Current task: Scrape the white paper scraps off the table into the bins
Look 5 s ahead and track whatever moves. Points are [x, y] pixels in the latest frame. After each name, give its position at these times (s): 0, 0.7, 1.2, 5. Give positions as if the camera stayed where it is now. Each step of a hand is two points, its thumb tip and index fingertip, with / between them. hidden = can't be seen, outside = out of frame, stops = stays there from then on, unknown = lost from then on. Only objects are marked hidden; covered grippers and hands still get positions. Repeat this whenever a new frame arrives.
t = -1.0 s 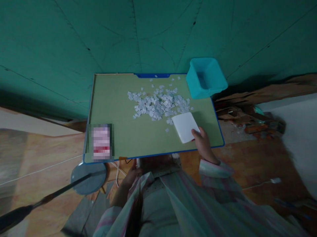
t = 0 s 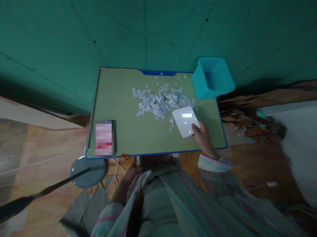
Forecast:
white plastic scraper card: [187, 121] [185, 128] [168, 141] [183, 107]
right hand: [193, 123]/[193, 123] [191, 131]/[190, 128] [176, 138]/[173, 135] [186, 113]/[183, 111]

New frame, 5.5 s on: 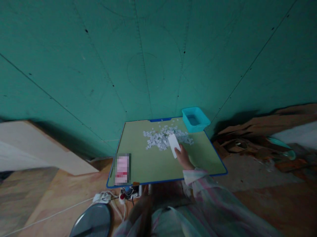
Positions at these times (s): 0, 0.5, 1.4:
white plastic scraper card: [174, 145] [165, 151] [169, 152]
left hand: [159, 192]/[159, 184] [160, 202]/[157, 190] [154, 204]/[154, 197]
right hand: [176, 148]/[175, 146] [166, 154]/[166, 154] [170, 154]/[171, 155]

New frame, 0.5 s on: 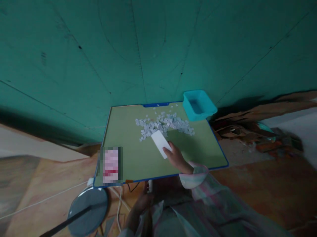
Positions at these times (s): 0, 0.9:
left hand: [155, 192]/[152, 179] [150, 196]/[150, 188]

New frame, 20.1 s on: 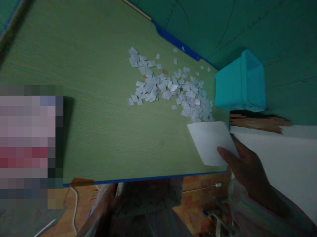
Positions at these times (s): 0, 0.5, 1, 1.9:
white plastic scraper card: [213, 142] [183, 136] [158, 164] [142, 166]
pile of white paper scraps: [173, 90] [174, 90] [184, 93] [184, 93]
right hand: [218, 146]/[215, 144] [191, 140]/[187, 138] [173, 166]/[170, 166] [159, 166]/[154, 163]

